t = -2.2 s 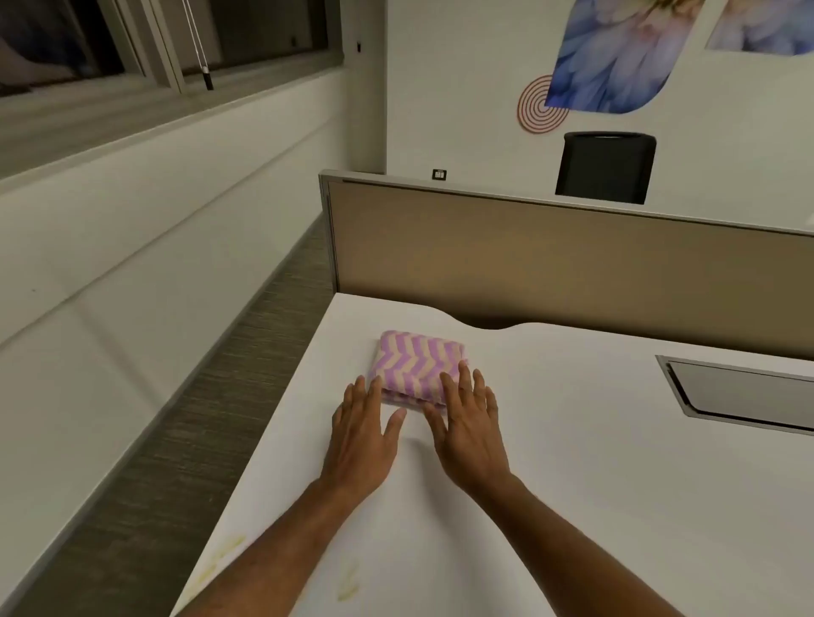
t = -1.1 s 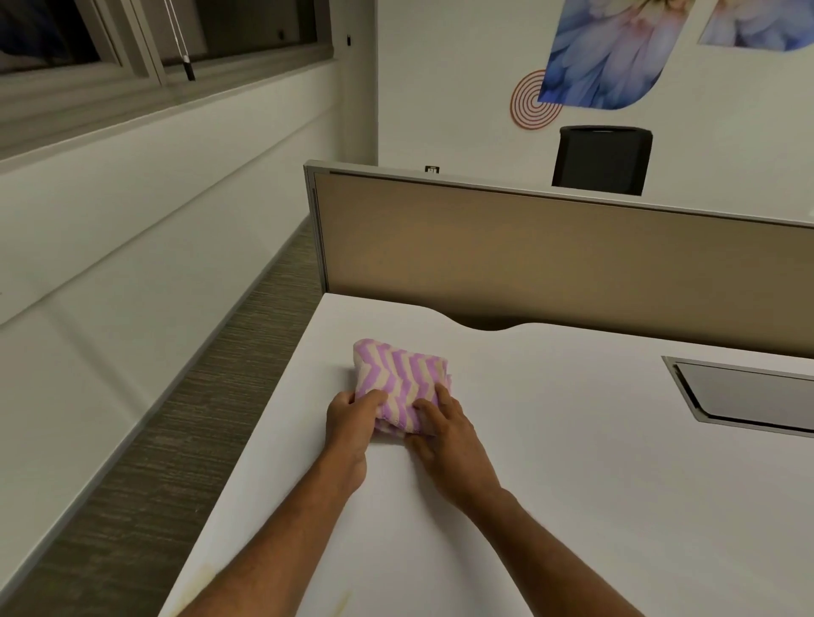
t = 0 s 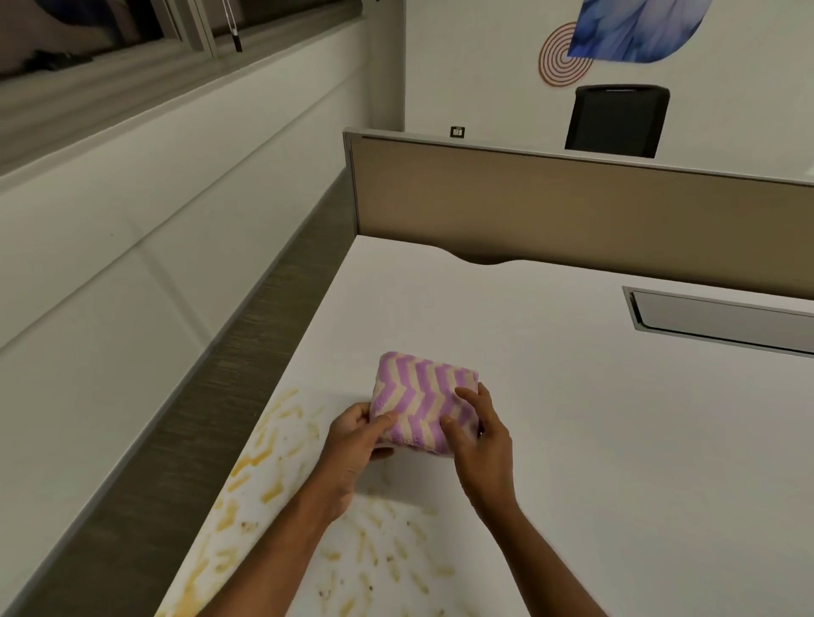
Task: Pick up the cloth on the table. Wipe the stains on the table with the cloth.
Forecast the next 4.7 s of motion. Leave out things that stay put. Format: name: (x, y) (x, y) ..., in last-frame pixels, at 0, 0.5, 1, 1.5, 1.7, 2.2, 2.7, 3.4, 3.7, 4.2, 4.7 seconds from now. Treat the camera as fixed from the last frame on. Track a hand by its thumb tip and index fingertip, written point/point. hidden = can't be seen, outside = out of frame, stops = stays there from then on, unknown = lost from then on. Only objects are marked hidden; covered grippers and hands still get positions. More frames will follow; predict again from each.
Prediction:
pink and cream zigzag cloth: (425, 402) (452, 538) outside outside outside outside outside outside (493, 612) outside outside
left hand: (395, 413)/(395, 409) (416, 550)/(413, 546) outside outside outside outside outside outside outside outside outside
right hand: (447, 418)/(450, 395) (482, 548)/(478, 519) outside outside outside outside outside outside outside/(452, 575) outside outside/(375, 614)

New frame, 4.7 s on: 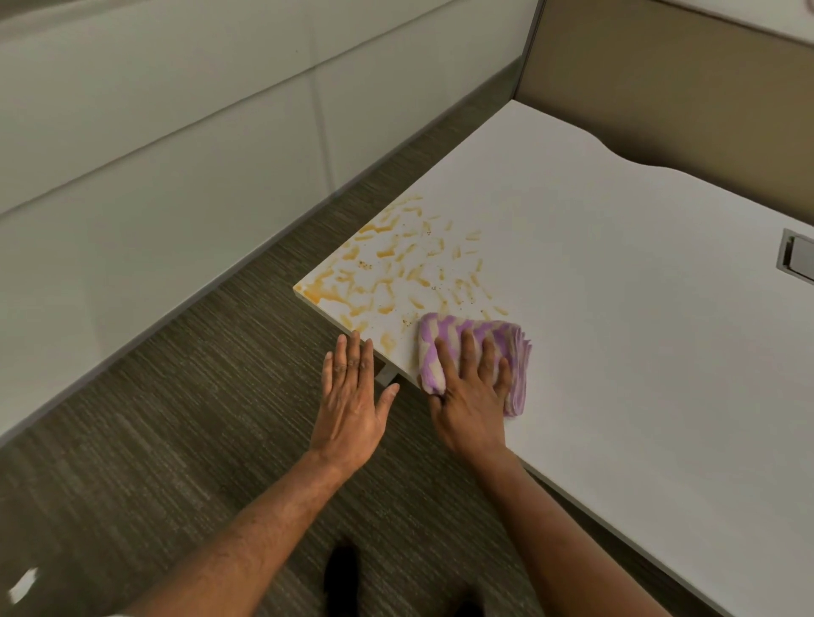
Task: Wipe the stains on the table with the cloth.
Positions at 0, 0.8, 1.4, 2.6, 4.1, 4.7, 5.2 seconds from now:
pink and cream zigzag cloth: (473, 360) (442, 352) (422, 337) (400, 313) (326, 272) (352, 268) (333, 286)
left hand: (395, 386)/(363, 340) (374, 381)/(344, 338) (347, 368)/(324, 328) (325, 360)/(307, 316) (283, 338)/(262, 296) (280, 330)/(258, 292) (279, 326)/(262, 292)
right hand: (433, 390)/(444, 336) (406, 385)/(410, 332) (383, 363)/(394, 312) (364, 339)/(374, 288) (301, 304)/(298, 258) (324, 294)/(327, 251) (317, 325)/(309, 280)

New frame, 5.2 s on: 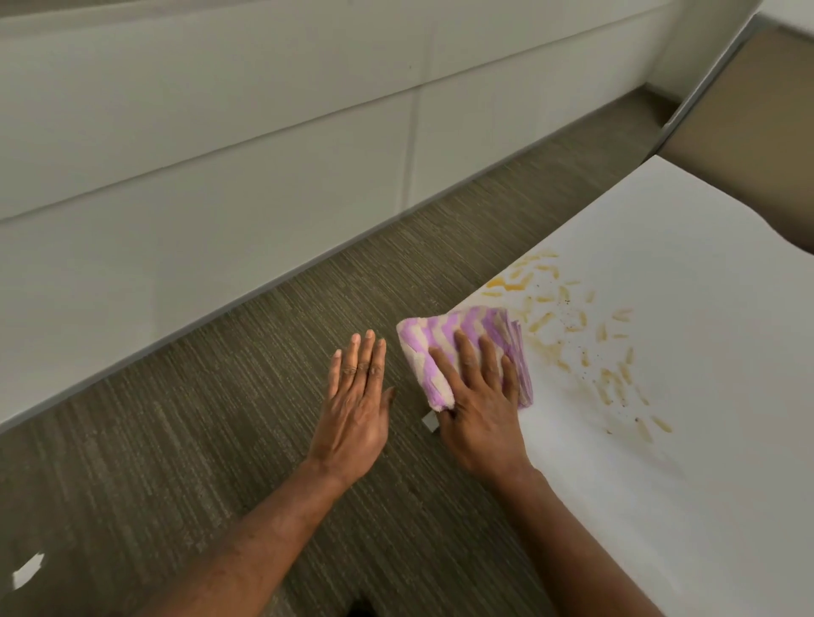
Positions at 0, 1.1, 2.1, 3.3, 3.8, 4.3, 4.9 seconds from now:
pink and cream zigzag cloth: (466, 356) (542, 399) (546, 380) (680, 455) (622, 436) (672, 397) (657, 429)
left hand: (387, 388)/(374, 343) (433, 380)/(418, 333) (444, 393)/(424, 340) (466, 404)/(444, 346) stops
right hand: (437, 400)/(437, 344) (507, 430)/(529, 371) (502, 405)/(517, 346) (640, 477)/(662, 421) (586, 479)/(596, 410) (624, 409)/(646, 360) (619, 456)/(642, 400)

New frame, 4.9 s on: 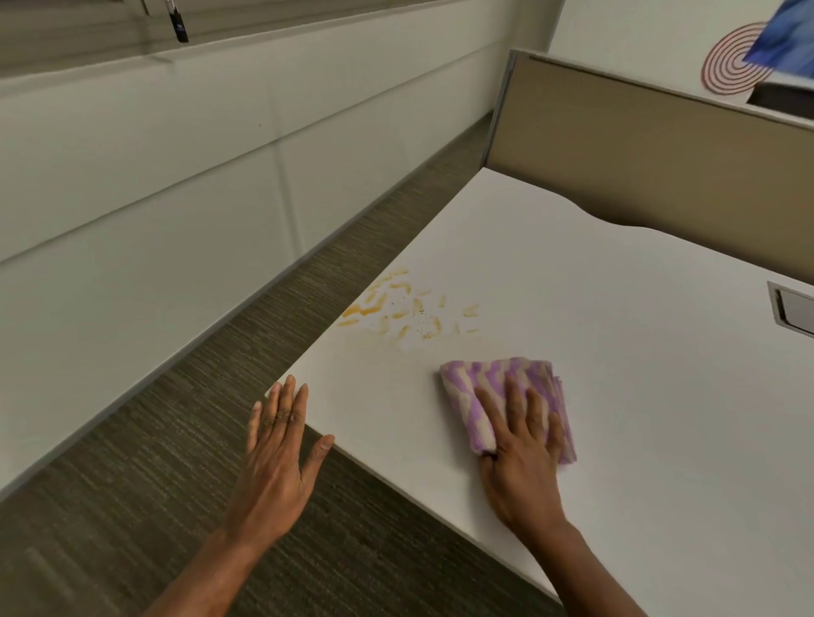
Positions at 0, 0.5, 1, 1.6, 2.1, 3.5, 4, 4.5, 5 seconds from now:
pink and cream zigzag cloth: (509, 407) (491, 343) (502, 371) (444, 330) (481, 336) (416, 301) (451, 306) (389, 300) (428, 301)
left hand: (329, 438)/(304, 387) (328, 437)/(305, 387) (327, 438)/(304, 387) (329, 437)/(306, 387) (329, 433)/(305, 388) (334, 416)/(312, 388) (328, 422)/(307, 390) (322, 436)/(307, 388) (314, 405)/(297, 359)
right hand: (486, 443)/(490, 384) (460, 368)/(464, 321) (479, 402)/(477, 355) (414, 362)/(413, 318) (460, 366)/(460, 320) (389, 332)/(387, 290) (430, 334)/(431, 293) (364, 333)/(360, 293) (409, 326)/(411, 290)

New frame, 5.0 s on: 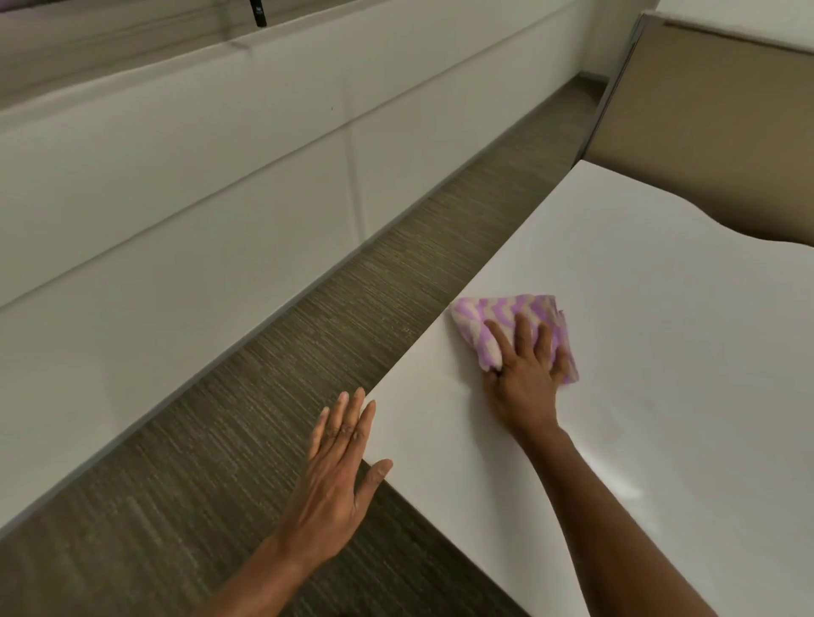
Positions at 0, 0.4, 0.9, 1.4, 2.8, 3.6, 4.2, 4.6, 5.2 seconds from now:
pink and cream zigzag cloth: (515, 336) (465, 332) (521, 333) (459, 349) (458, 413) (429, 410) (583, 437) (564, 572) (632, 606)
left hand: (387, 457)/(370, 399) (381, 419)/(362, 370) (384, 410)/(365, 359) (386, 410)/(366, 360) (374, 402)/(350, 350) (393, 432)/(356, 376) (413, 509)/(377, 432) (441, 564)/(412, 480) outside/(446, 584)
right hand: (491, 363)/(495, 320) (438, 366)/(436, 322) (494, 357)/(501, 317) (431, 388)/(429, 343) (446, 458)/(430, 409) (403, 465)/(388, 415) (548, 466)/(555, 410) outside/(524, 559) outside/(582, 581)

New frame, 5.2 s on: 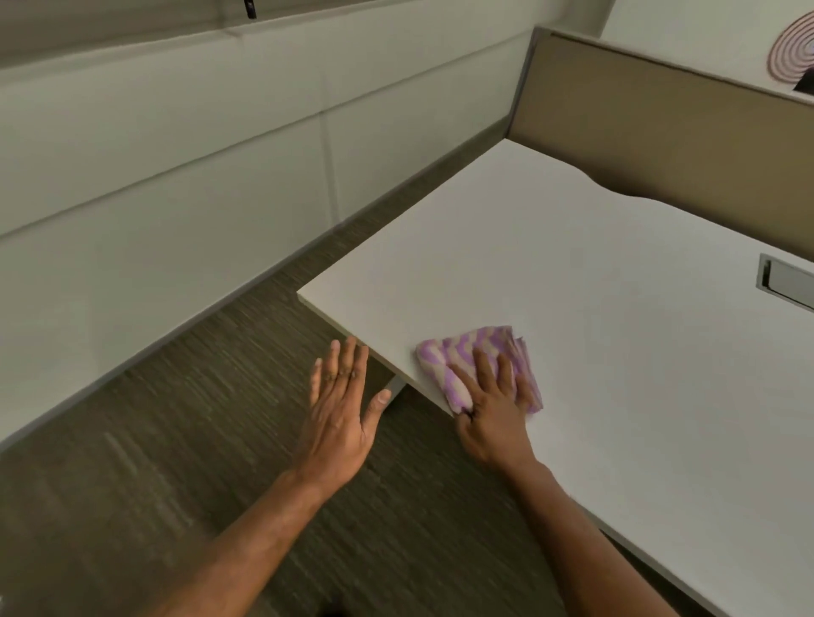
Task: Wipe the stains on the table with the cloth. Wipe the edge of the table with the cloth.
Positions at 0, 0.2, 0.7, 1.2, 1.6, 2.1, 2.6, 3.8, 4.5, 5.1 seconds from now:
pink and cream zigzag cloth: (481, 369) (483, 396) (512, 390) (479, 432) (475, 437) (471, 432) (463, 418) (395, 366) (349, 331) (318, 307)
left hand: (385, 392)/(361, 345) (389, 411)/(365, 364) (392, 470)/(362, 425) (382, 485)/(353, 441) (380, 482)/(351, 443) (371, 472)/(342, 435) (378, 452)/(349, 416) (334, 379)/(312, 348) (302, 343)/(283, 315) (281, 331)/(263, 302)
right hand: (455, 407)/(452, 359) (474, 441)/(459, 397) (519, 425)/(524, 389) (477, 480)/(474, 430) (472, 495)/(455, 435) (467, 482)/(449, 430) (472, 462)/(439, 422) (402, 401)/(371, 369) (348, 365)/(328, 335) (316, 347)/(294, 314)

